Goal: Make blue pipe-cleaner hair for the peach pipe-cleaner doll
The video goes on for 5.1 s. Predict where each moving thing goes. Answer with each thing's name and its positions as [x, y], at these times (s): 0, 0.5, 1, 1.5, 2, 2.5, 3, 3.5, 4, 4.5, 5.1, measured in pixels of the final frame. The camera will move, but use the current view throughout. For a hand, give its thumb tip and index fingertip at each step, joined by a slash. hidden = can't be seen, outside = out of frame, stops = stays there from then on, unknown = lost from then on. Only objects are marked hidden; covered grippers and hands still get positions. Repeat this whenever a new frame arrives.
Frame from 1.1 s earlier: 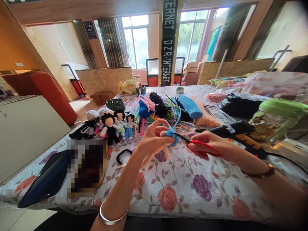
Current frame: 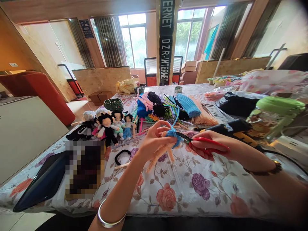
red-handled scissors: hidden [200, 142] [200, 135] [188, 118] [182, 112] [184, 112] [191, 121] [197, 132] [198, 133] stops
left hand: [178, 142]/[171, 128] [180, 142]/[171, 129] [179, 137]/[169, 127] [170, 129]/[158, 123] [168, 126]/[155, 123] [168, 127]/[155, 123] [172, 131]/[160, 124] [177, 136]/[166, 126] [180, 139]/[168, 127] [176, 137]/[166, 126] [175, 134]/[164, 125]

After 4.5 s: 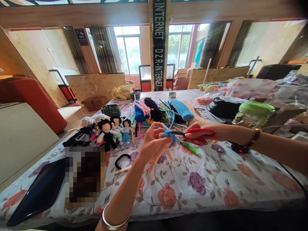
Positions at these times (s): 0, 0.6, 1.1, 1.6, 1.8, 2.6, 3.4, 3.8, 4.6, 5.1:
left hand: [174, 139]/[165, 129] [173, 136]/[162, 128] [175, 139]/[164, 129] [176, 141]/[165, 129] [175, 140]/[164, 129] [176, 143]/[167, 131] [176, 144]/[167, 131] [176, 144]/[168, 131] [177, 146]/[168, 131] [180, 147]/[168, 131]
right hand: [186, 136]/[198, 142] [188, 135]/[199, 140] [186, 136]/[200, 141] [186, 138]/[201, 143] [188, 139]/[203, 142] [189, 141]/[204, 145] [190, 141]/[201, 148] [190, 141]/[200, 147] unknown

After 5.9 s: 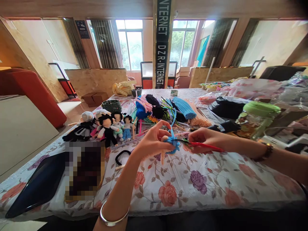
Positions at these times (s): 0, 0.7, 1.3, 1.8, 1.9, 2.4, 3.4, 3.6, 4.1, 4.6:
peach pipe-cleaner doll with blue hair: [165, 151] [158, 154] [159, 153] [159, 153] [159, 153] [158, 152] [161, 159] stops
red-handled scissors: [196, 144] [188, 154] [190, 154] [188, 154] [189, 154] [186, 154] [193, 159] stops
green lighter: [192, 146] [192, 146] [192, 146] [192, 146] [192, 146] [192, 146] [192, 146] [186, 142] [184, 132] [183, 132]
left hand: [176, 149]/[171, 131] [169, 153]/[170, 139] [169, 152]/[170, 138] [170, 152]/[170, 138] [169, 152]/[170, 139] [167, 150]/[167, 138] [174, 152]/[175, 147] [174, 151]/[174, 148] [175, 151]/[174, 148] [174, 142]/[172, 142]
right hand: [190, 151]/[195, 150] [181, 159]/[189, 158] [188, 158]/[195, 164] [188, 160]/[193, 163] [187, 160]/[192, 163] [185, 157]/[184, 161] [194, 144]/[197, 148] [190, 145]/[194, 147] [184, 136]/[186, 136] [181, 134]/[182, 135]

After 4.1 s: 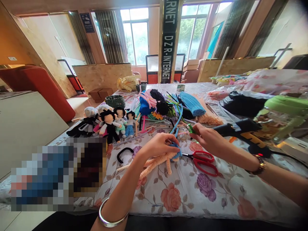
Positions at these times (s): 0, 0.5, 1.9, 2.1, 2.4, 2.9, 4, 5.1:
green lighter: [192, 131] [190, 132] [197, 125] [195, 125] [193, 124] stops
short blue pipe-cleaner piece: hidden hidden [185, 112] [186, 115] [187, 118] [187, 120] [187, 123] [187, 123]
left hand: [180, 151]/[179, 148] [179, 141]/[177, 141] [183, 111]/[188, 112] [185, 114]/[188, 115] [187, 117]/[187, 118] [186, 119]/[188, 119] [184, 120]/[189, 120] [184, 121]/[188, 120]
right hand: [190, 134]/[193, 135] [188, 132]/[188, 133] [194, 126]/[187, 134] unknown

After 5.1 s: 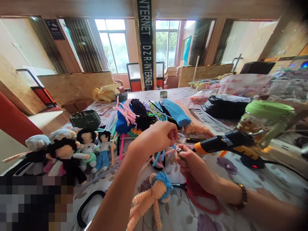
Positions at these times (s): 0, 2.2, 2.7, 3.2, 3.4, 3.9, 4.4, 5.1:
red-handled scissors: [196, 193] [196, 193] [196, 193] [196, 193] [196, 193] [196, 193] [192, 186] [191, 152]
green lighter: [181, 155] [176, 152] [181, 149] [178, 150] [179, 152] [184, 160] [186, 162] [186, 162]
left hand: [171, 143]/[176, 142] [167, 139]/[172, 139] [168, 133]/[172, 132] [165, 136]/[169, 134] [163, 136]/[167, 132] [164, 135]/[168, 132] [160, 126]/[163, 122] [157, 122]/[158, 117]
right hand: [179, 153]/[179, 155] [174, 153]/[172, 152] [176, 152]/[173, 152] [176, 151]/[171, 150] [174, 153]/[171, 155] [189, 161]/[181, 153] [197, 191]/[193, 186] [188, 153]/[183, 151]

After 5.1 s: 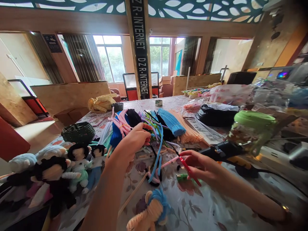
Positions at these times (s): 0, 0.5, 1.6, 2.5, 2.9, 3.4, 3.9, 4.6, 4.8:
red-handled scissors: [187, 167] [187, 165] [194, 170] [193, 171] [193, 170] [194, 170] [194, 171] stops
short blue pipe-cleaner piece: hidden [166, 139] [172, 144] [173, 147] stops
left hand: [152, 136]/[153, 131] [165, 140]/[167, 133] [169, 146]/[172, 138] [169, 148]/[175, 139] [170, 147]/[176, 140] [170, 147]/[176, 140] [171, 148]/[176, 141] stops
right hand: [184, 168]/[179, 165] [181, 166]/[185, 177] [183, 172]/[190, 174] stops

